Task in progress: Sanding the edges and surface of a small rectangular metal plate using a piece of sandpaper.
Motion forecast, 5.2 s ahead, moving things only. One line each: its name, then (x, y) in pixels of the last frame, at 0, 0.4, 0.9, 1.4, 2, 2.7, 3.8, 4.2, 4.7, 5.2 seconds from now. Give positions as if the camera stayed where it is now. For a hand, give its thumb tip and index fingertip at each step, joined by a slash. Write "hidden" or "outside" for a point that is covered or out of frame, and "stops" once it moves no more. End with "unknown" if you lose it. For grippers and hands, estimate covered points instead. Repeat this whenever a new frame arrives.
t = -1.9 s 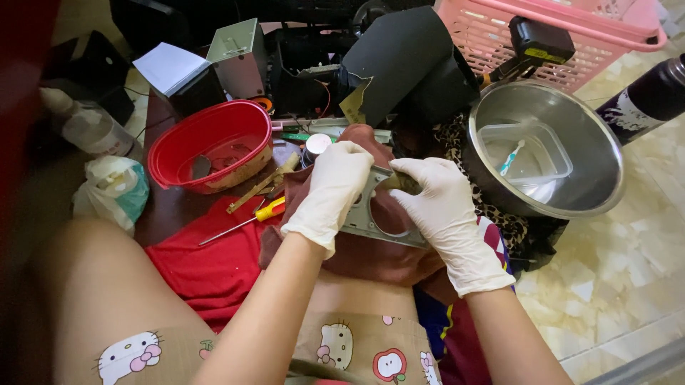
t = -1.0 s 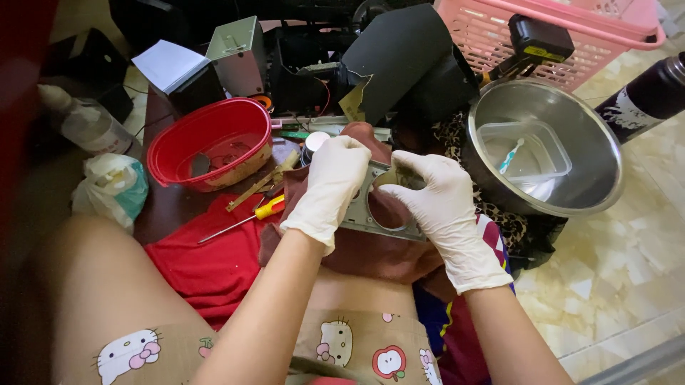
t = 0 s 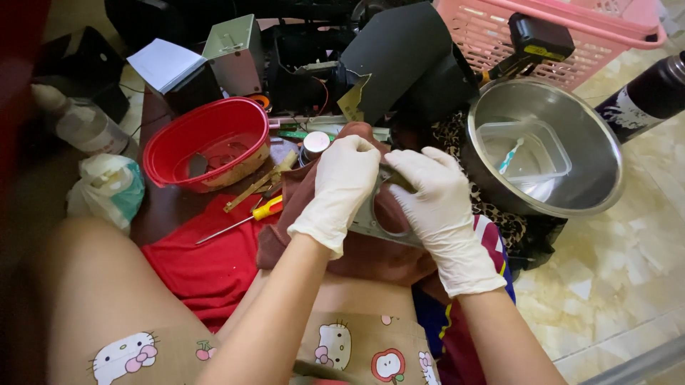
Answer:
gray rectangular plate with round holes: (381, 205) (379, 195) (374, 206) (371, 193) (353, 208) (360, 214) (360, 210) stops
small piece of sandpaper: (398, 180) (411, 173) (403, 183) (409, 177) (382, 208) (372, 183) (365, 177) stops
left hand: (370, 153)/(374, 156) (366, 152)/(370, 154) (375, 117)/(374, 146) (302, 140)/(344, 159) (322, 163)/(337, 185) (321, 171)/(351, 186) (325, 166)/(350, 186) (324, 165)/(348, 185) stops
right hand: (386, 189)/(384, 155) (395, 181)/(404, 151) (382, 191)/(387, 166) (382, 183)/(403, 160) (387, 205)/(399, 192) (377, 183)/(403, 158) (366, 177)/(390, 146) (362, 181)/(385, 150) (359, 181)/(384, 153) (359, 181)/(379, 159)

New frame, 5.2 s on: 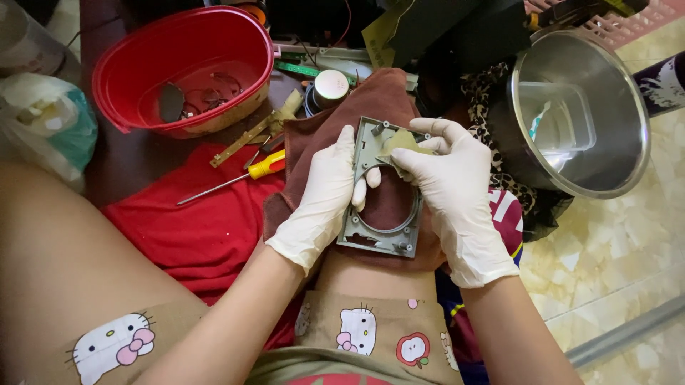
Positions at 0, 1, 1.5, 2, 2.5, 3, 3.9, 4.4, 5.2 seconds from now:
gray rectangular plate with round holes: (383, 187) (381, 186) (380, 190) (382, 200) (377, 192) (370, 191) (360, 222) (300, 259) (286, 256)
small piece of sandpaper: (400, 147) (398, 147) (402, 145) (420, 149) (429, 149) (420, 148) (403, 171) (342, 230) (324, 249)
left hand: (342, 126)/(371, 156) (341, 126)/(370, 155) (337, 127)/(363, 157) (336, 130)/(366, 165) (337, 119)/(358, 148) (324, 119)/(355, 166) (300, 162)/(335, 207) (240, 181)/(273, 219) (233, 171)/(267, 207)
right hand: (391, 154)/(416, 126) (390, 154)/(414, 120) (393, 154)/(418, 133) (406, 168)/(417, 136) (401, 158)/(417, 129) (396, 157)/(410, 132) (374, 177)/(406, 163) (310, 239)/(320, 225) (318, 253)/(321, 213)

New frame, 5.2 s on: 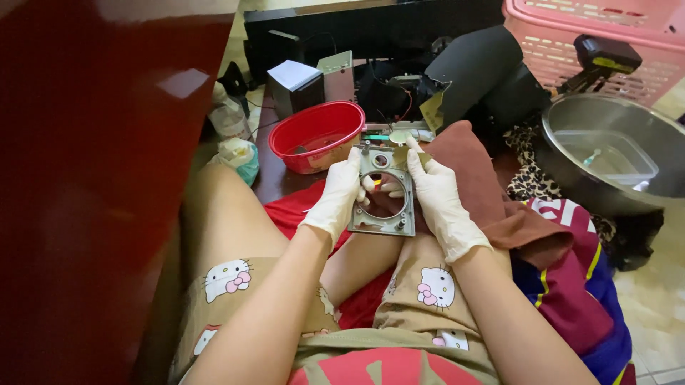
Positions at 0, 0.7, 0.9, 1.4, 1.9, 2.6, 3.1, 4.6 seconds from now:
gray rectangular plate with round holes: (382, 190) (375, 192) (371, 197) (371, 199) (374, 198) (371, 198) (369, 197) (393, 175)
small piece of sandpaper: (407, 158) (402, 159) (401, 162) (402, 163) (403, 162) (404, 160) (403, 161) (437, 142)
left hand: (350, 148)/(368, 173) (351, 148)/(358, 168) (352, 156)/(359, 180) (354, 153)/(361, 179) (355, 152)/(361, 178) (353, 149)/(360, 176) (355, 146)/(361, 171) (353, 133)/(372, 161)
right hand: (404, 146)/(403, 145) (402, 159)/(403, 150) (398, 162)/(398, 159) (392, 166)/(395, 163) (394, 164)/(397, 161) (397, 163)/(399, 161) (398, 163)/(400, 162) (428, 144)/(433, 138)

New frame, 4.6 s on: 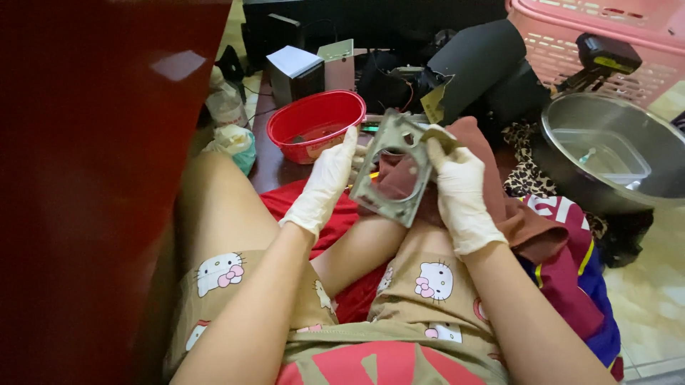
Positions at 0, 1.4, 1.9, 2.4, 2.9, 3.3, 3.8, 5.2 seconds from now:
gray rectangular plate with round holes: (393, 170) (464, 89) (477, 86) (429, 96) (342, 124) (319, 141) (335, 139) (383, 156)
small piece of sandpaper: (439, 138) (516, 87) (529, 82) (477, 84) (393, 74) (361, 117) (370, 119) (425, 152)
brown cloth: (492, 192) (468, 152) (477, 158) (431, 167) (487, 138) (420, 150) (427, 141) (452, 173)
left hand: (354, 126)/(372, 155) (392, 90)/(393, 95) (385, 94)/(391, 97) (323, 96)/(333, 94) (292, 123)/(301, 120) (281, 141)/(292, 138) (301, 160)/(307, 158) (393, 139)/(388, 138)
right hand: (429, 139)/(435, 133) (525, 81)/(502, 92) (532, 77)/(514, 86) (474, 80)/(461, 87) (388, 85)/(387, 84) (343, 121)/(360, 131) (349, 119)/(370, 129) (416, 145)/(418, 154)

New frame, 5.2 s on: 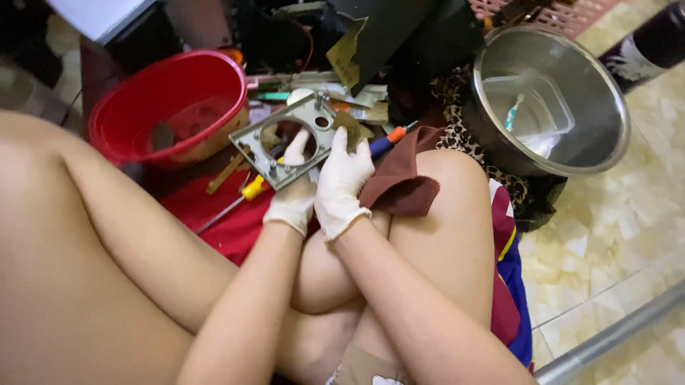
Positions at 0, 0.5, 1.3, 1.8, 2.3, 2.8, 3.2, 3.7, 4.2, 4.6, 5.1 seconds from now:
gray rectangular plate with round holes: (287, 139) (277, 141) (239, 174) (241, 163) (236, 167) (221, 171) (222, 171) (219, 173) (225, 174) (223, 172) (216, 173)
small piece of sandpaper: (351, 129) (321, 102) (269, 117) (268, 106) (248, 122) (238, 142) (240, 150) (233, 156) (239, 156) (244, 166) (242, 186)
brown cloth: (394, 180) (206, 176) stops
left hand: (300, 111)/(293, 104) (271, 113)/(272, 116) (195, 153)/(183, 147) (215, 153)/(232, 157) (220, 161)/(236, 173) (216, 167)/(233, 179) (212, 168)/(233, 180) (209, 167)/(228, 178) (210, 169)/(228, 180) (205, 169)/(224, 180) (206, 170)/(222, 181)
right hand: (337, 121)/(341, 132) (321, 109)/(320, 110) (258, 117)/(264, 112) (260, 109)/(270, 118) (219, 121)/(240, 125) (225, 122)/(239, 129) (229, 143)/(236, 126) (206, 161)/(221, 147) (221, 151)/(235, 150) (220, 158)/(231, 150) (212, 165)/(219, 156)

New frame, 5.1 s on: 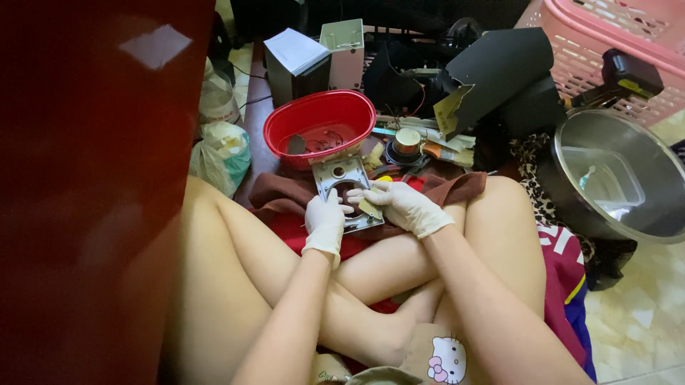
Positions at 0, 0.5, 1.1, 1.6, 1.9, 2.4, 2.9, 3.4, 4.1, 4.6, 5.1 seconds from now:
gray rectangular plate with round holes: (347, 195) (346, 199) (348, 197) (351, 200) (356, 202) (355, 205) (347, 186) (365, 229) (361, 227) (362, 216) (361, 214)
small piece of sandpaper: (370, 207) (363, 205) (366, 198) (364, 187) (369, 186) (370, 185) (367, 185) (407, 191) (343, 220) (323, 207) (322, 218)
left hand: (335, 191)/(340, 202) (333, 195)/(325, 203) (331, 194)/(326, 198) (335, 192)/(329, 194) (342, 197)/(335, 199) (351, 193)/(319, 173) (362, 215)/(331, 183) (352, 205)/(362, 215) (326, 207)/(339, 214) (307, 201)/(326, 193) (304, 203)/(334, 195)
right hand: (358, 189)/(356, 183) (358, 180)/(359, 193) (356, 195)/(358, 196) (357, 176)/(363, 191) (356, 170)/(364, 185) (373, 171)/(375, 187) (369, 158)/(362, 173) (404, 167)/(400, 165) (347, 246)/(345, 216) (332, 235)/(330, 200) (311, 255)/(325, 219)

